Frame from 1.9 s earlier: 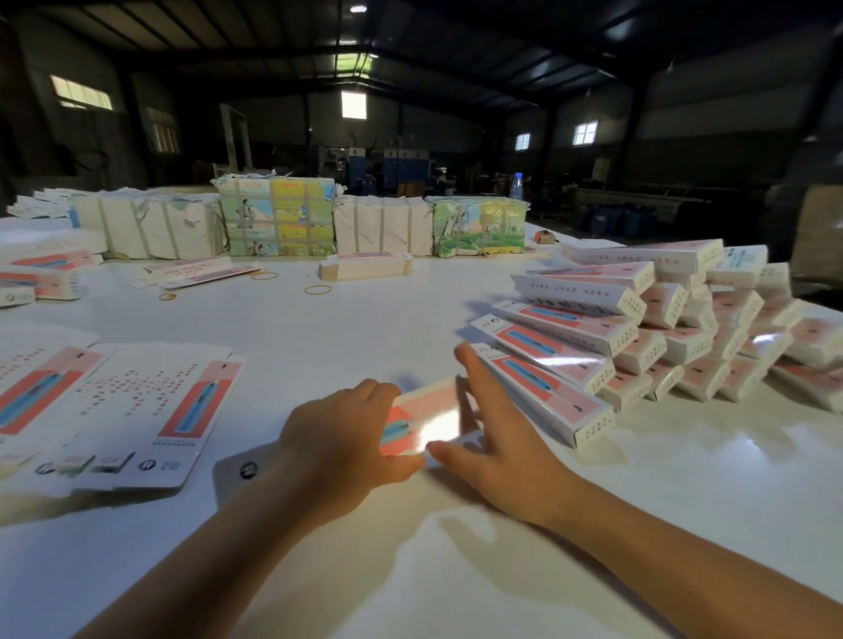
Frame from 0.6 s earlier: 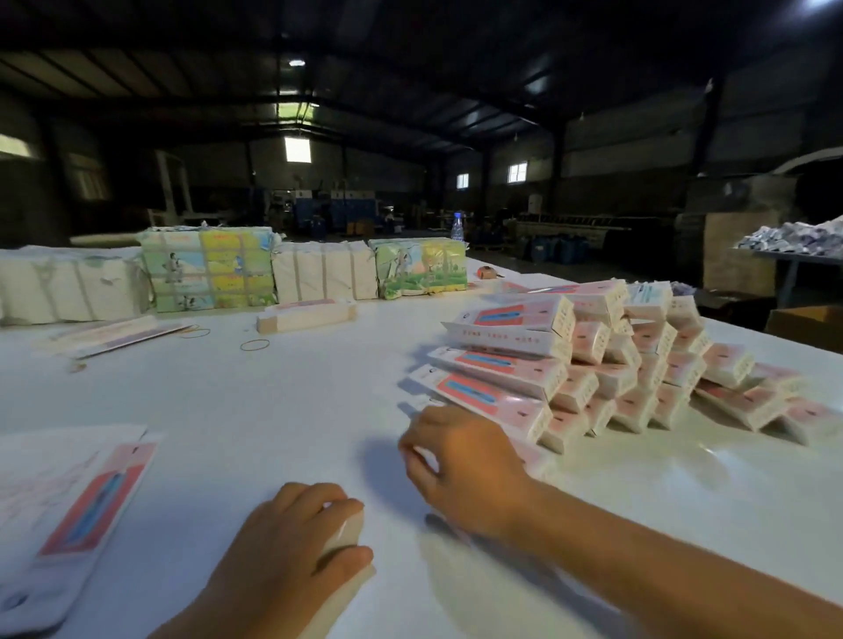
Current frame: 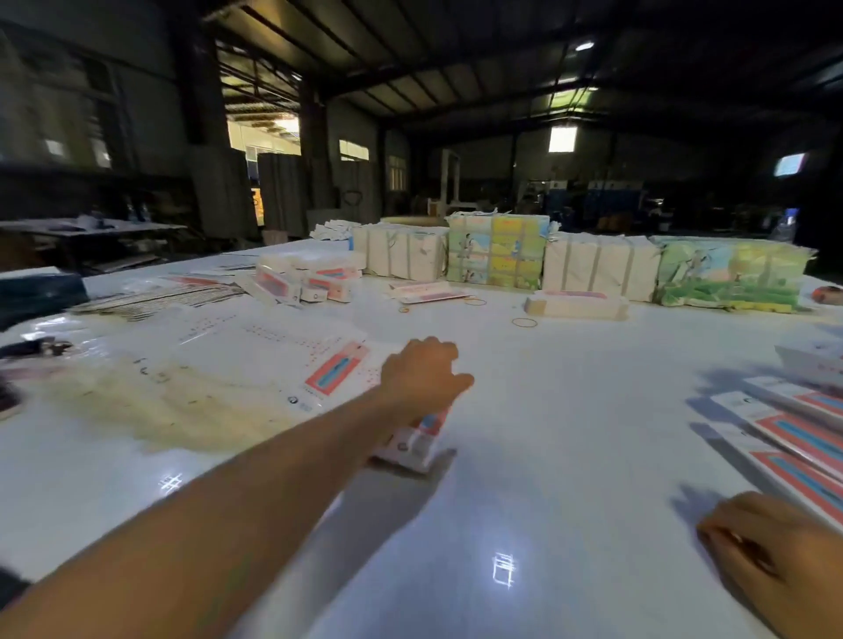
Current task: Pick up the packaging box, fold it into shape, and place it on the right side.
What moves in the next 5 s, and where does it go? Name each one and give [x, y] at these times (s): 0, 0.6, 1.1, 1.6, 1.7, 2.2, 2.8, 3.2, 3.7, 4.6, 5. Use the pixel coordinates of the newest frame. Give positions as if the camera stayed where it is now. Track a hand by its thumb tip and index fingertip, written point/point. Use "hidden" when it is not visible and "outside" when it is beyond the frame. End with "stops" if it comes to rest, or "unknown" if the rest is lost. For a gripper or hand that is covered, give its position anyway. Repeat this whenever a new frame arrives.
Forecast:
pink and white toothbrush box: [329, 368] [316, 361] [593, 461] [618, 509] [622, 513] [639, 502] [619, 474] [616, 473] [627, 496] [640, 502] [642, 495]
left hand: [470, 373]/[456, 353] [325, 362]/[296, 328] [555, 401]/[585, 421] [588, 438]/[591, 462] [639, 476]/[621, 446] [691, 577]/[651, 457] [671, 524]/[636, 445] [661, 511]/[615, 462] [695, 551]/[637, 480] [710, 533]/[642, 471] [714, 531]/[654, 446]
right hand: [705, 506]/[702, 545] [699, 524]/[698, 557] [706, 515]/[706, 545] [737, 506]/[693, 494] [734, 511]/[694, 499] [729, 499]/[692, 491] [758, 478]/[747, 503] [732, 492]/[711, 470] [717, 489]/[710, 469] [723, 479]/[694, 488] [749, 476]/[719, 454]

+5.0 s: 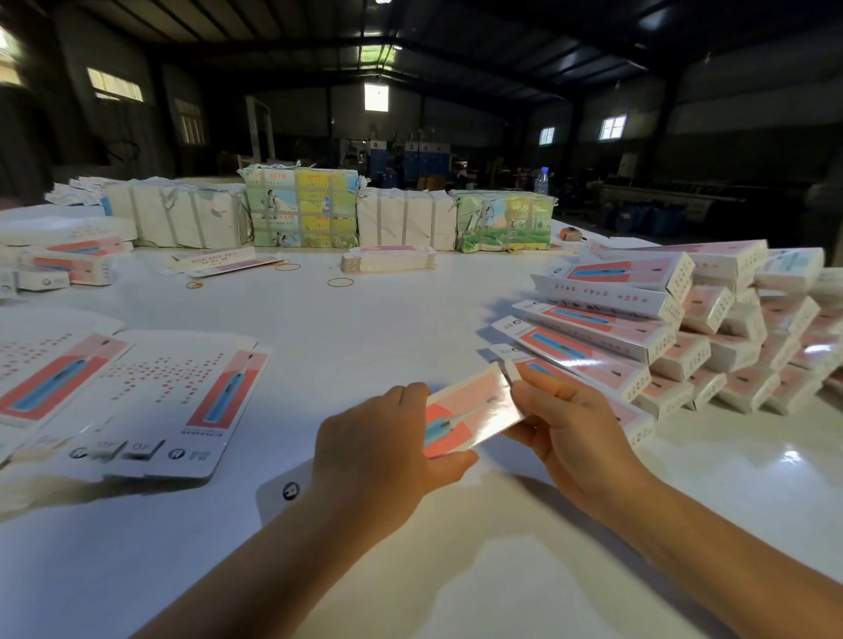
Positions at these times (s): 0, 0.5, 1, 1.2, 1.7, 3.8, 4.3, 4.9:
pink and white toothbrush box: [432, 428] [444, 431] [422, 423] [420, 440] [619, 178] hidden hidden hidden
pink and white toothbrush box: [46, 381] [46, 381] [46, 381] [46, 381] hidden hidden [397, 460] [418, 449]
left hand: [483, 443]/[438, 381] [488, 475]/[436, 409] [465, 452]/[422, 386] [468, 470]/[427, 401] [475, 441]/[453, 444] unknown
right hand: [509, 387]/[483, 376] [518, 389]/[495, 402] [472, 430]/[457, 384] [461, 460]/[458, 361] [662, 200]/[649, 173] unknown

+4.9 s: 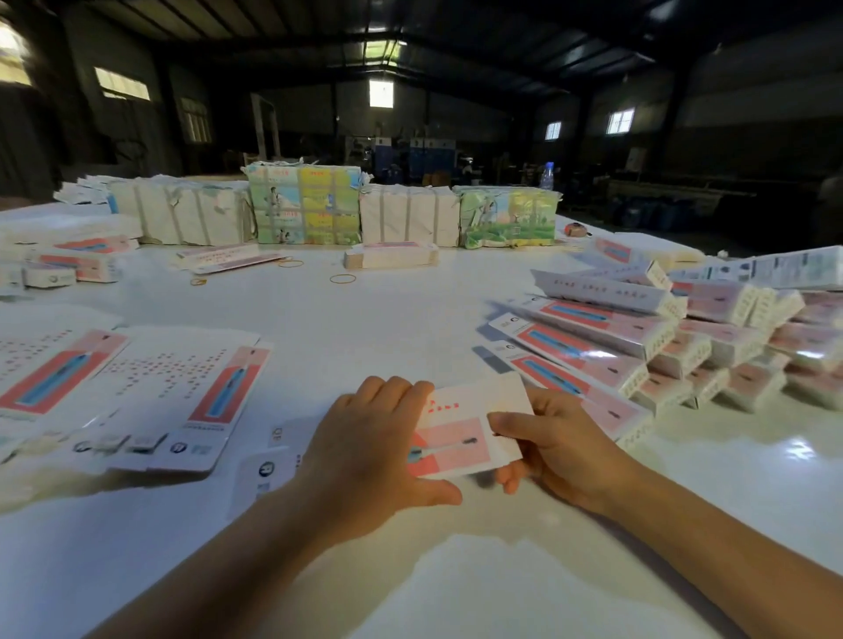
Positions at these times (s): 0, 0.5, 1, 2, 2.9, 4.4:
pink and white toothbrush box: [419, 444] [409, 437] [397, 397] [413, 415] [419, 417] [400, 440]
left hand: [466, 495]/[440, 385] [449, 488]/[431, 394] [434, 440]/[394, 389] [460, 445]/[411, 397] [468, 442]/[420, 381] [432, 482]/[410, 407]
right hand: [485, 422]/[464, 413] [494, 422]/[481, 428] [506, 387]/[484, 362] [482, 382]/[489, 345] [507, 374]/[478, 367] [451, 464]/[438, 371]

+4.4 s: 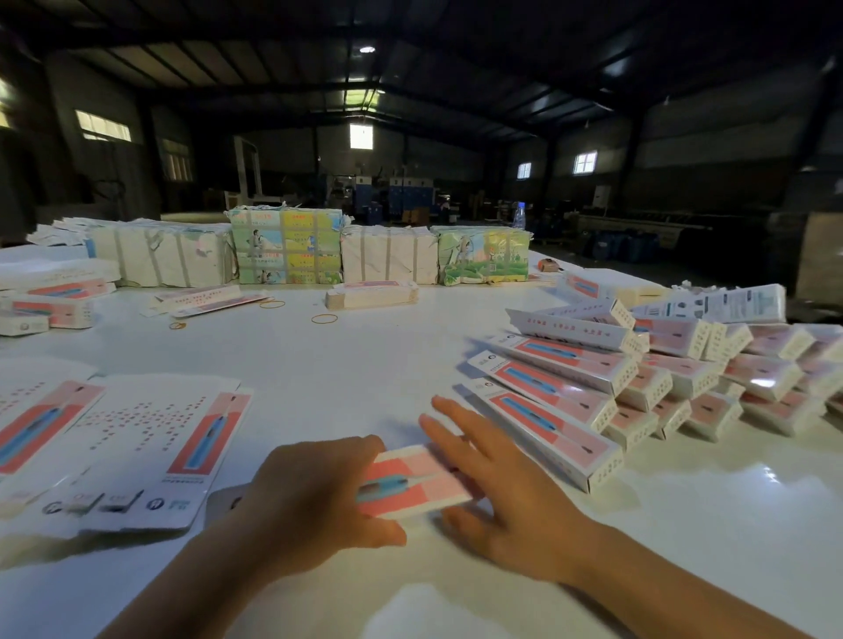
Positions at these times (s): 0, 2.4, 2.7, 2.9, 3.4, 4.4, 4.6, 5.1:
pink and white toothbrush box: [29, 430] hidden hidden [373, 459] [396, 472] [404, 480] [406, 476] [384, 441]

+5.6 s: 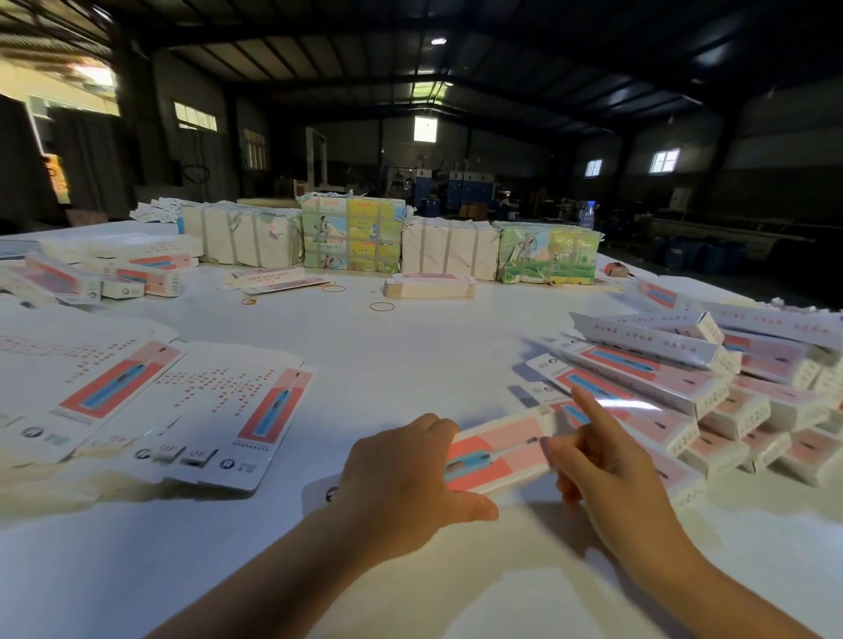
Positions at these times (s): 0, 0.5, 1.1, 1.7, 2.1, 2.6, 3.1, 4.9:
pink and white toothbrush box: [461, 464] [476, 474] [480, 469] [473, 464] [471, 470] [474, 471] [480, 476] [714, 326]
left hand: [503, 503]/[464, 440] [516, 502]/[475, 442] [529, 496]/[486, 439] [513, 492]/[477, 424] [515, 500]/[481, 423] [518, 500]/[483, 423] [526, 514]/[484, 430] [488, 505]/[481, 490]
right hand: [541, 439]/[558, 383] [546, 442]/[527, 440] [550, 431]/[543, 462] [561, 426]/[532, 424] [565, 445]/[542, 466] [561, 446]/[549, 470] [548, 446]/[558, 480] [740, 341]/[728, 319]

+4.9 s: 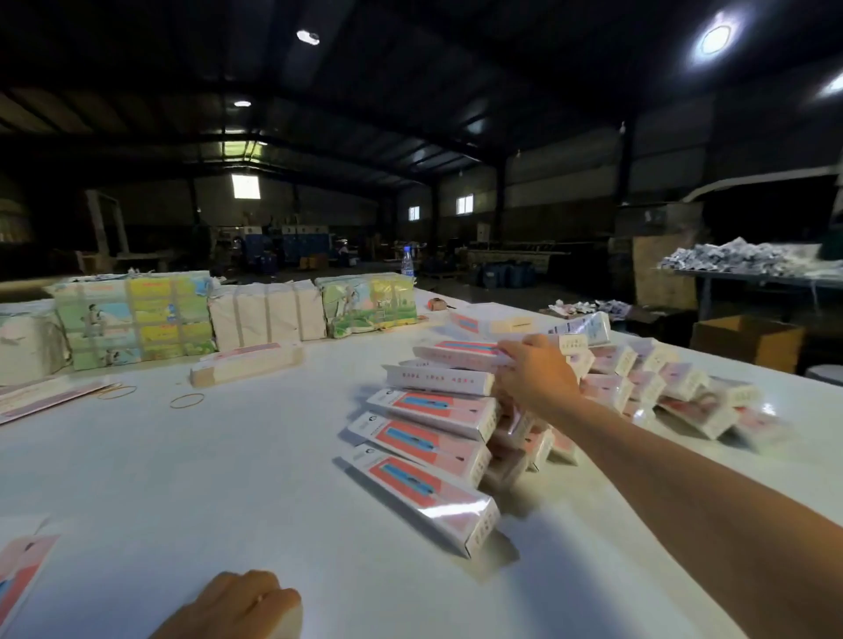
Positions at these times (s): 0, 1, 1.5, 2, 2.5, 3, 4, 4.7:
pink and white toothbrush box: [490, 353] hidden hidden hidden [455, 379] stops
pink and white toothbrush box: outside outside outside outside [216, 627] [229, 623] [242, 619] [231, 593]

